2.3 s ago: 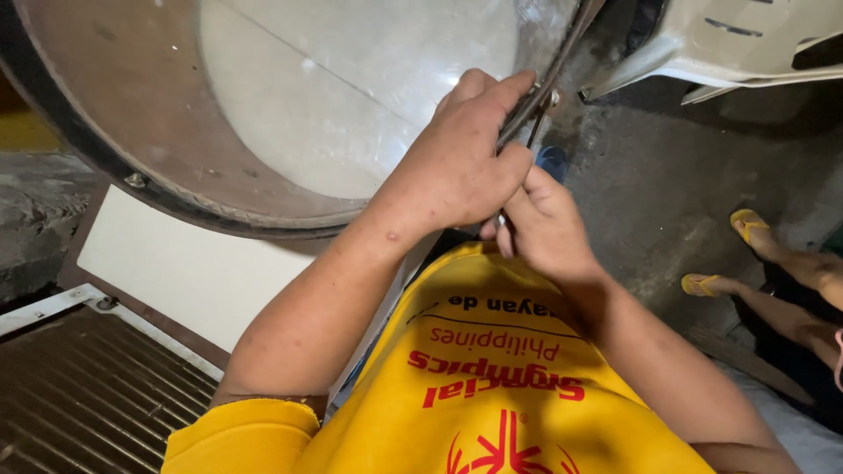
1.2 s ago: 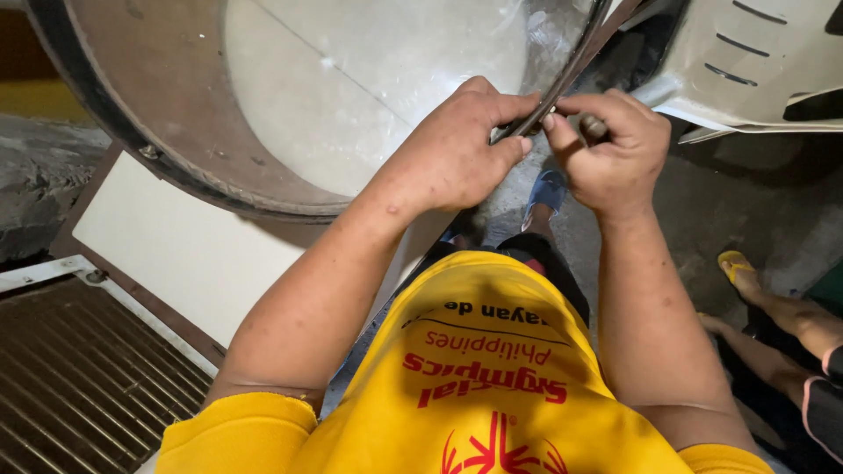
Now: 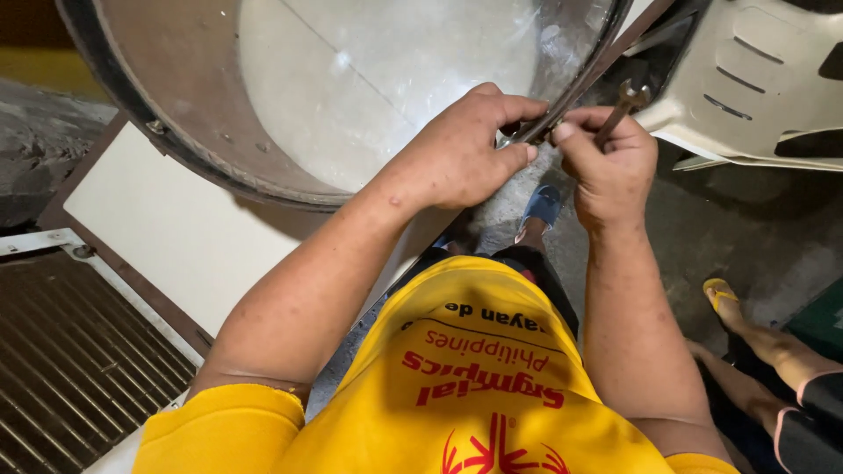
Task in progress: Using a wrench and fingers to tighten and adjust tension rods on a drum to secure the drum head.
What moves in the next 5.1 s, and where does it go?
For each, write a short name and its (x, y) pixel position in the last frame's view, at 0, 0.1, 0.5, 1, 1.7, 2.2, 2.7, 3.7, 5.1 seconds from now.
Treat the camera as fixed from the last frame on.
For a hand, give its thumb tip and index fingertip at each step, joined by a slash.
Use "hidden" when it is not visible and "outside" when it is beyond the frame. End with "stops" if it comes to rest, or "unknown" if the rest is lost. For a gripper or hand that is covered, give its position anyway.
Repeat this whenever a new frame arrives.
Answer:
small silver open-end wrench: (615, 118) (611, 121) (597, 141) (577, 146) (641, 110) (603, 107) (600, 101) (593, 114) (611, 113)
right hand: (562, 127)/(567, 119) (562, 118)/(564, 115) (558, 125)/(564, 120) (544, 133)/(564, 114) (604, 128)/(609, 144) (553, 126)/(566, 125) (565, 116)/(567, 119) (554, 123)/(566, 119) (559, 129)/(575, 121)

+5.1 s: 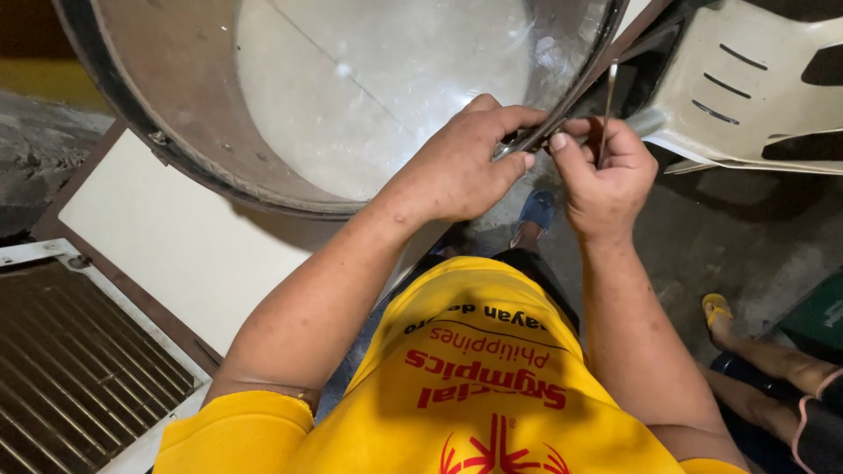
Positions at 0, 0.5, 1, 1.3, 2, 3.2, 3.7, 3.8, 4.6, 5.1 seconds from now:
large drum with clear head: (340, 72) (342, 75) (342, 76) (341, 78) (341, 78) (347, 80) (351, 69) (351, 66) outside outside
small silver open-end wrench: (607, 118) (593, 117) (566, 148) (588, 123) (602, 123) (603, 128) (594, 165) (588, 173) outside outside
left hand: (525, 156)/(538, 118) (526, 157)/(537, 112) (529, 157)/(545, 115) (530, 156)/(541, 114) (532, 157)/(543, 116) (530, 155)/(546, 113) (548, 166)/(554, 160) (560, 170)/(562, 158) (544, 165)/(515, 123) (479, 123)/(461, 128)
right hand: (557, 135)/(572, 127) (553, 130)/(566, 123) (550, 144)/(555, 142) (555, 134)/(562, 137) (553, 138)/(570, 122) (553, 141)/(573, 135) (554, 172)/(569, 168) (550, 167)/(567, 165) outside outside

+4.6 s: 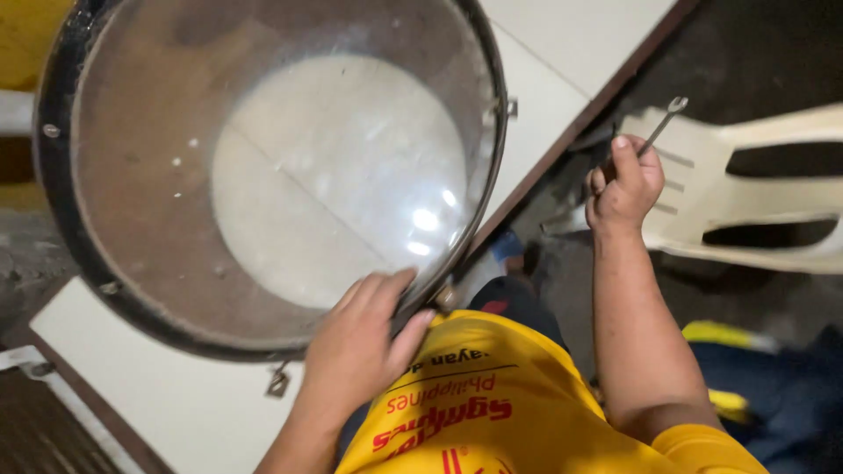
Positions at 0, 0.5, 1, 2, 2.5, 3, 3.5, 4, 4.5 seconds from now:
large drum with clear head: (274, 151) (275, 158) (280, 172) (379, 177) (363, 200) (321, 193) (323, 201) (353, 194) (368, 203)
small silver open-end wrench: (656, 133) outside outside (517, 52) (525, 88) (511, 80) (513, 78) (513, 61) (512, 63)
left hand: (430, 316)/(413, 272) (380, 275)/(371, 273) (375, 271)/(366, 268) (374, 279)/(383, 280) (397, 282)/(388, 292) (384, 277)/(384, 316) (379, 282)/(389, 294) (440, 320)/(432, 310) (438, 301)/(433, 293)
right hand: (622, 139)/(625, 148) outside outside (496, 75)/(490, 61) (511, 94)/(498, 93) (503, 84)/(488, 77) (497, 79)/(485, 75) (505, 74)/(489, 72) (499, 71)/(499, 82)

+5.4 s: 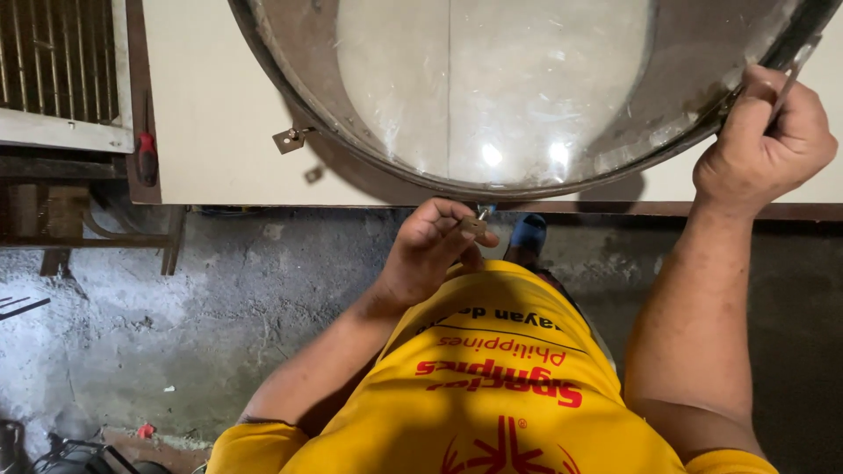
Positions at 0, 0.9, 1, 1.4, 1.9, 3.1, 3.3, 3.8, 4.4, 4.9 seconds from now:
large drum with clear head: (520, 63) (526, 30) (526, 30) (526, 30) (540, 8) (533, 24) (526, 31) (506, 59) (518, 48) (533, 9)
small silver open-end wrench: (786, 87) outside outside (748, 164) (716, 169) (704, 167) (699, 166) (710, 137) (712, 167) (717, 165)
left hand: (470, 227)/(467, 223) (449, 260)/(458, 221) (438, 244)/(444, 215) (693, 259)/(694, 226) (707, 144)/(731, 93) (731, 133)/(745, 88) (723, 136)/(737, 88) (691, 147)/(705, 96) (703, 143)/(726, 90) (683, 151)/(754, 87)
right hand: (760, 89)/(747, 69) outside outside (752, 192)/(748, 185) (726, 199)/(708, 192) (696, 191)/(687, 189) (688, 191)/(683, 189) (757, 139)/(733, 147) (719, 193)/(697, 203) (709, 185)/(708, 206)

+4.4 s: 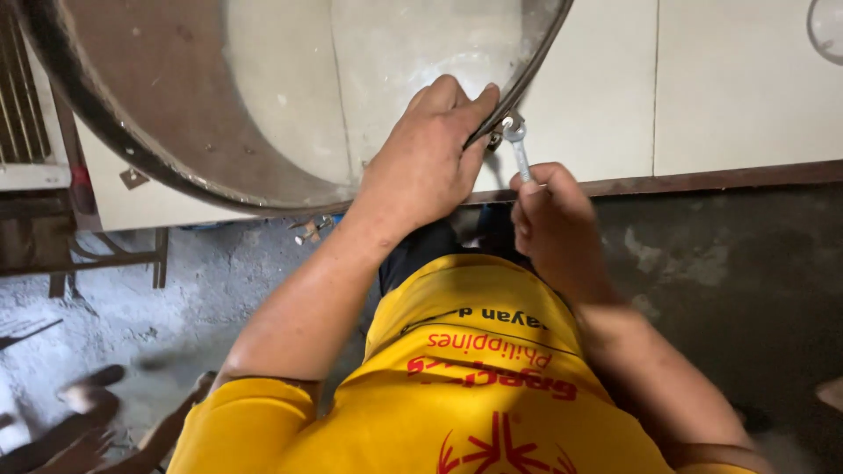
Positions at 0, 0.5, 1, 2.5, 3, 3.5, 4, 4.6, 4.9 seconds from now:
large drum with clear head: (290, 72) (273, 40) (263, 39) (272, 28) (275, 42) (285, 47) (284, 30) (277, 43) (279, 47)
small silver open-end wrench: (522, 159) (502, 162) (523, 161) (508, 160) (546, 141) (557, 143) (509, 157) (541, 142) (543, 115)
left hand: (483, 142)/(496, 88) (450, 155)/(485, 90) (445, 147)/(481, 91) (448, 156)/(490, 92) (454, 152)/(490, 94) (449, 143)/(492, 87) (454, 152)/(496, 90) (444, 148)/(489, 91) (447, 153)/(493, 89)
right hand: (529, 184)/(517, 195) (501, 181)/(496, 203) (521, 186)/(512, 187) (506, 179)/(494, 191) (565, 148)/(565, 170) (588, 174)/(571, 167) (507, 176)/(502, 195) (558, 153)/(551, 167) (590, 91)/(579, 122)

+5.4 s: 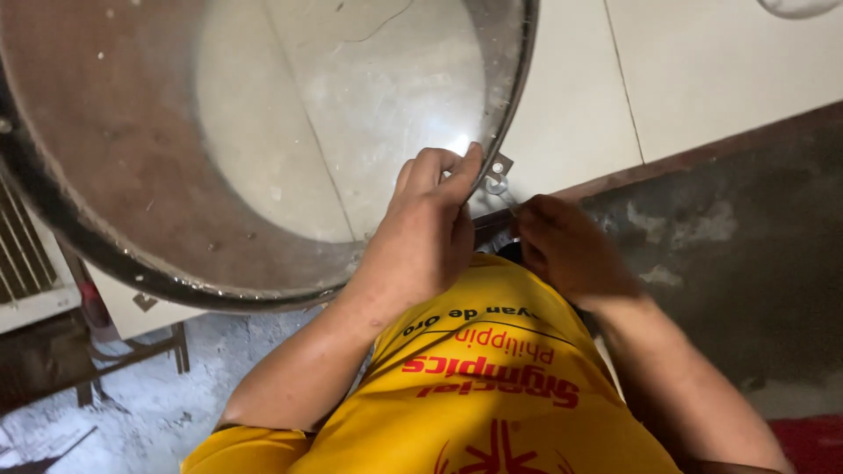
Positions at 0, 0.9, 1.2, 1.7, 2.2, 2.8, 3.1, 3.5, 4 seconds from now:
large drum with clear head: (250, 129) (249, 127) (260, 124) (245, 115) (244, 123) (259, 130) (259, 131) (249, 139) (262, 155)
small silver open-end wrench: (510, 203) (530, 166) (545, 154) (508, 198) (516, 192) (551, 162) (518, 198) (502, 197) (525, 148)
right hand: (519, 217)/(526, 241) (549, 166)/(558, 192) (563, 152)/(580, 173) (516, 213)/(506, 233) (515, 223)/(515, 230) (565, 176)/(574, 192) (521, 209)/(534, 243) (502, 205)/(501, 237) (550, 144)/(557, 162)

